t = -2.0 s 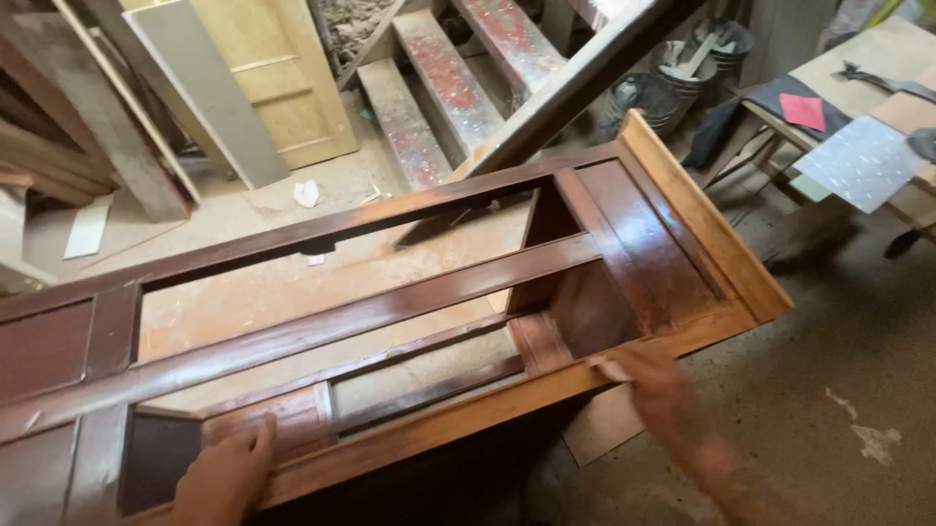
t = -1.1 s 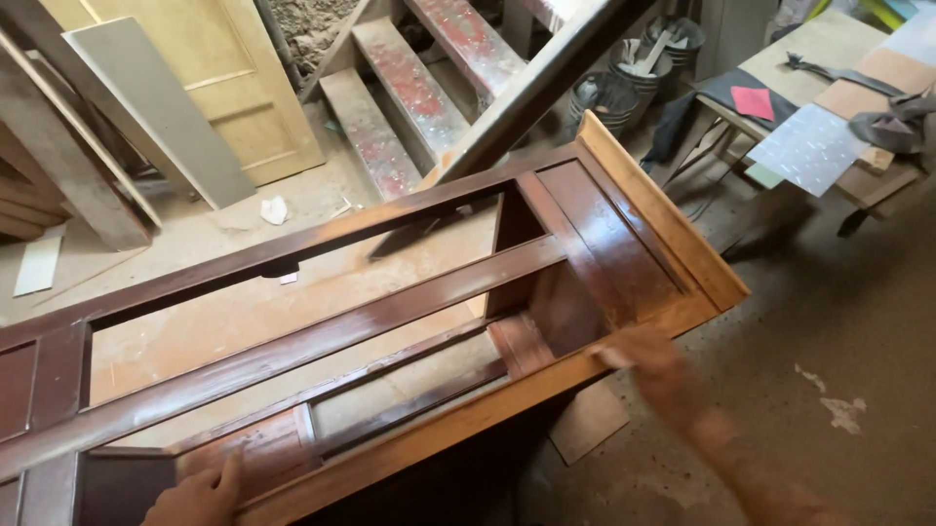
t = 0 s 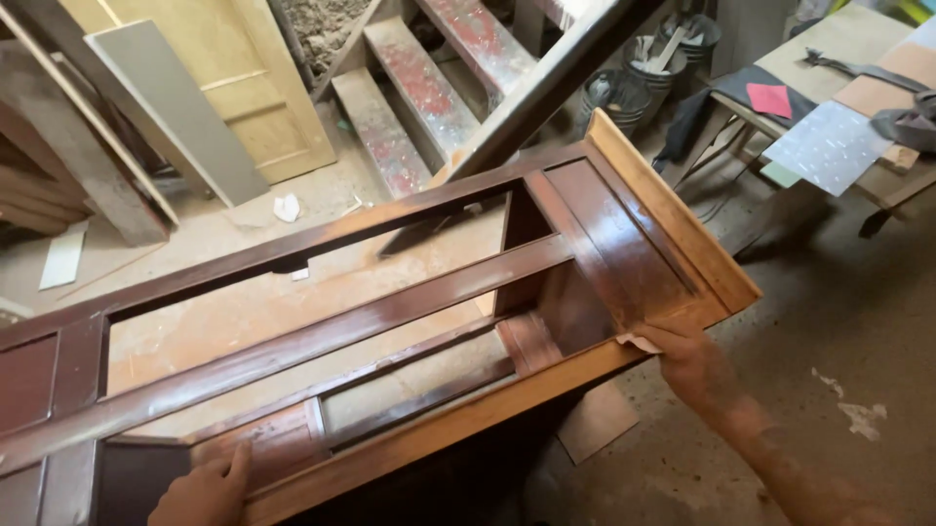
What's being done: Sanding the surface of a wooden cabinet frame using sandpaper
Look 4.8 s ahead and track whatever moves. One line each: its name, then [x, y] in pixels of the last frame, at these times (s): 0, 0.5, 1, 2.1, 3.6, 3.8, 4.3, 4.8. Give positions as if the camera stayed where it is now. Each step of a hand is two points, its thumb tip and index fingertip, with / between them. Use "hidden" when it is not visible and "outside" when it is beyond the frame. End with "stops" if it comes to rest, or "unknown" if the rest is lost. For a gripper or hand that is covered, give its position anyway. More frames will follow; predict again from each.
folded pinkish sandpaper: [639, 343] [574, 390] [611, 362] [402, 456] [766, 382] [677, 457] [482, 496] outside
left hand: [248, 441]/[239, 470] [251, 443]/[238, 468] [249, 439]/[239, 465] [252, 447]/[246, 491] [430, 443]/[420, 447] [631, 500]/[614, 486] [448, 499]/[451, 490] outside/[361, 525]
right hand: [674, 349]/[635, 329] [580, 381]/[563, 373] [625, 370]/[589, 356] [430, 455]/[396, 448] [762, 361]/[766, 385] [679, 464]/[692, 440] [527, 511]/[528, 475] [421, 515]/[432, 481]

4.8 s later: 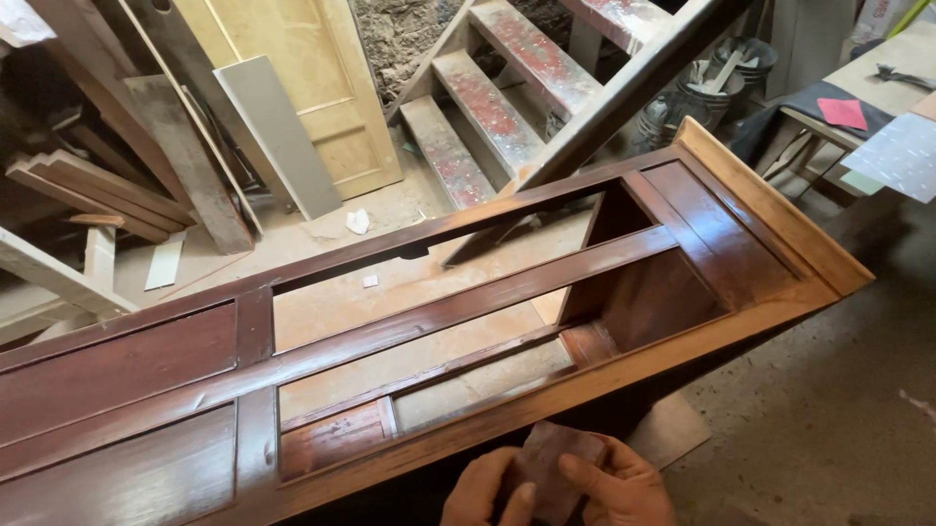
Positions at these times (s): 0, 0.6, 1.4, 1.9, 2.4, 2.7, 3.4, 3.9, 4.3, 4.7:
folded pinkish sandpaper: [556, 468] [561, 484] [668, 356] [572, 390] [577, 390] [598, 385] [640, 369] [625, 361] [675, 355] [679, 362]
left hand: [530, 489]/[529, 457] [569, 523]/[563, 495] [383, 442]/[381, 446] [377, 454]/[381, 429] [372, 461]/[378, 433] [382, 452]/[380, 436] [378, 447]/[377, 436] [374, 457]/[379, 430] [375, 452]/[377, 430] [382, 428]/[371, 459]
right hand: [569, 460]/[571, 434] [566, 479]/[535, 440] [635, 373]/[613, 366] [540, 411]/[518, 405] [546, 416]/[520, 411] [563, 418]/[535, 407] [612, 392]/[587, 390] [592, 388]/[576, 389] [635, 369]/[624, 360] [630, 378]/[618, 370]

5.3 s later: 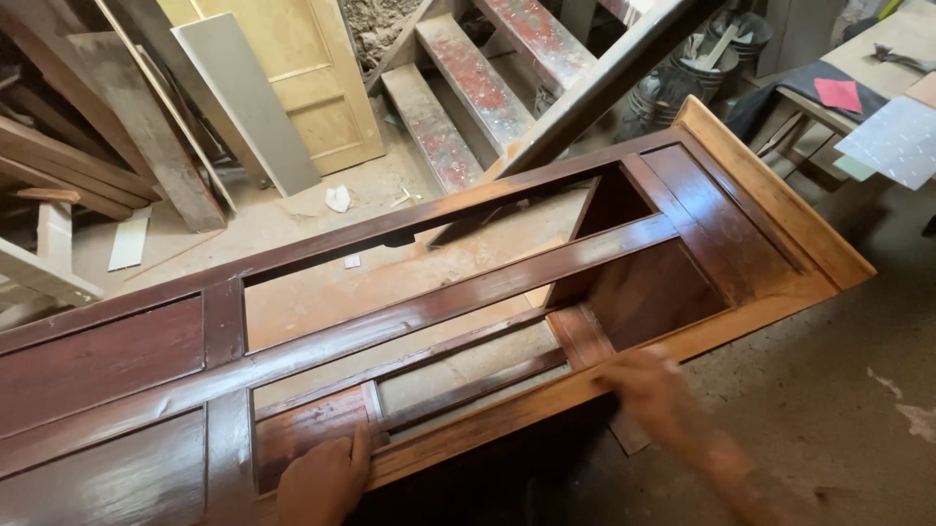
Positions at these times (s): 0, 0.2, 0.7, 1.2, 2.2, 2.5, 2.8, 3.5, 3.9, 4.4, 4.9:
folded pinkish sandpaper: [651, 359] [579, 389] [473, 433] [436, 456] [557, 405] [453, 447] [630, 377] [556, 394] [578, 388] [596, 394] [568, 394]
left hand: [356, 461]/[361, 430] [362, 445]/[362, 445] [377, 429]/[364, 462] [352, 438]/[338, 469] [341, 436]/[331, 478] [356, 439]/[341, 468] [454, 427]/[415, 453] [469, 411]/[432, 439] [474, 415]/[436, 439] [471, 415]/[434, 438] [466, 421]/[425, 440]
right hand: [614, 381]/[594, 377] [543, 419]/[517, 414] [434, 459]/[425, 458] [404, 495]/[383, 480] [551, 426]/[511, 417] [408, 476]/[406, 474] [598, 380]/[587, 366] [543, 414]/[512, 402] [575, 413]/[533, 395] [568, 406]/[534, 405] [556, 418]/[517, 408]

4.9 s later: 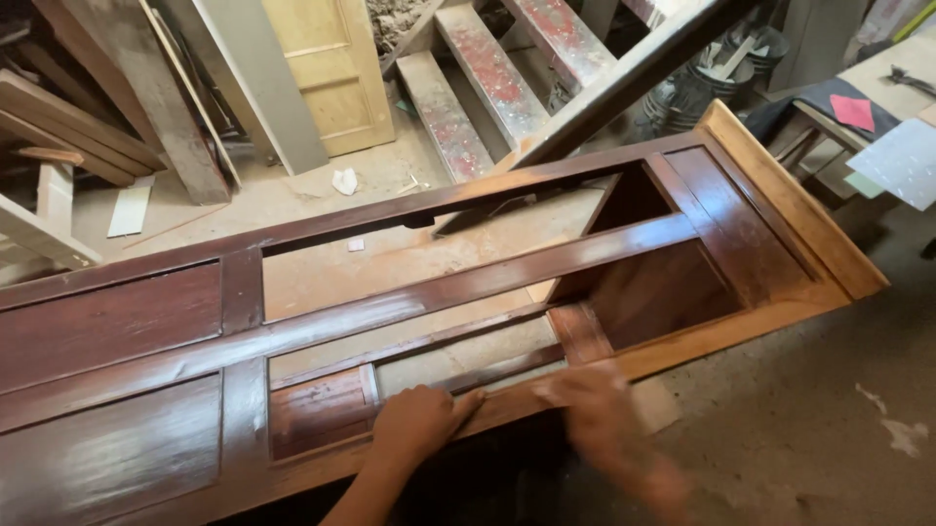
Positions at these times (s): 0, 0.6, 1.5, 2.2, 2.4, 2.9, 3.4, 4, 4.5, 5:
folded pinkish sandpaper: [585, 380] [728, 364] [483, 500] [486, 418] [517, 416] [479, 416] [428, 432] [528, 396] [570, 394] [597, 393]
left hand: [482, 401]/[439, 418] [527, 386]/[517, 364] [464, 499]/[480, 496] [508, 434]/[516, 420] [532, 427]/[544, 412] [507, 426]/[519, 405] [467, 451]/[479, 425] [545, 414]/[557, 395] [582, 411]/[589, 397] [601, 410]/[612, 399]
right hand: [571, 403]/[534, 391] [723, 361]/[724, 371] unknown

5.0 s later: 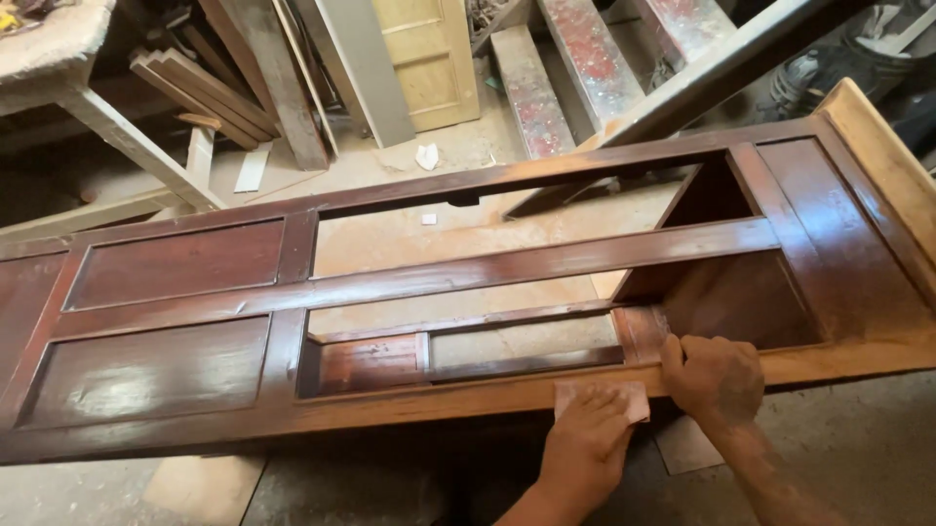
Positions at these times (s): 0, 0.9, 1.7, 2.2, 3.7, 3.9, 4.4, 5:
folded pinkish sandpaper: [603, 400] [607, 402] [559, 395] [579, 398] [339, 419] [355, 410] [303, 413] [182, 422]
left hand: [603, 419]/[618, 411] [612, 423]/[623, 405] [567, 421]/[576, 404] [582, 423]/[594, 405] [358, 434]/[370, 408] [364, 438]/[384, 417] [315, 437]/[332, 413] [218, 436]/[235, 412]
right hand: [678, 338]/[689, 361] [677, 339]/[687, 361] [673, 336]/[683, 362] [669, 337]/[680, 362] [583, 330]/[617, 362] [572, 333]/[608, 360] [591, 337]/[611, 382] [613, 333]/[629, 369]

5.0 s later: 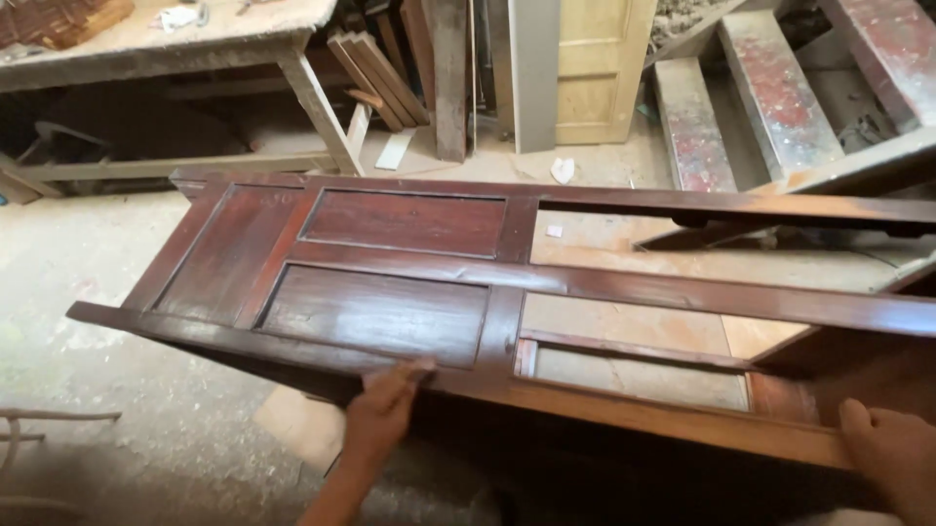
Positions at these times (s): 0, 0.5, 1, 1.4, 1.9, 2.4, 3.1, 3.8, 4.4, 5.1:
folded pinkish sandpaper: [399, 376] [421, 376] [420, 383] [477, 398] [482, 397] [470, 393] [437, 389] [380, 402] outside [643, 432]
left hand: [427, 398]/[443, 379] [452, 402]/[467, 384] [451, 411]/[459, 388] [493, 415]/[510, 396] [495, 415]/[515, 394] [482, 412]/[503, 390] [442, 414]/[453, 376] [388, 398]/[399, 387] [741, 477]/[728, 471] [383, 331]/[376, 335]
right hand: [855, 408]/[862, 454] [853, 413]/[857, 452] [854, 409]/[856, 452] [865, 417]/[868, 451] [864, 411]/[871, 440] [861, 410]/[867, 449] [855, 407]/[857, 453] [478, 495]/[476, 450] outside [614, 434]/[605, 401]

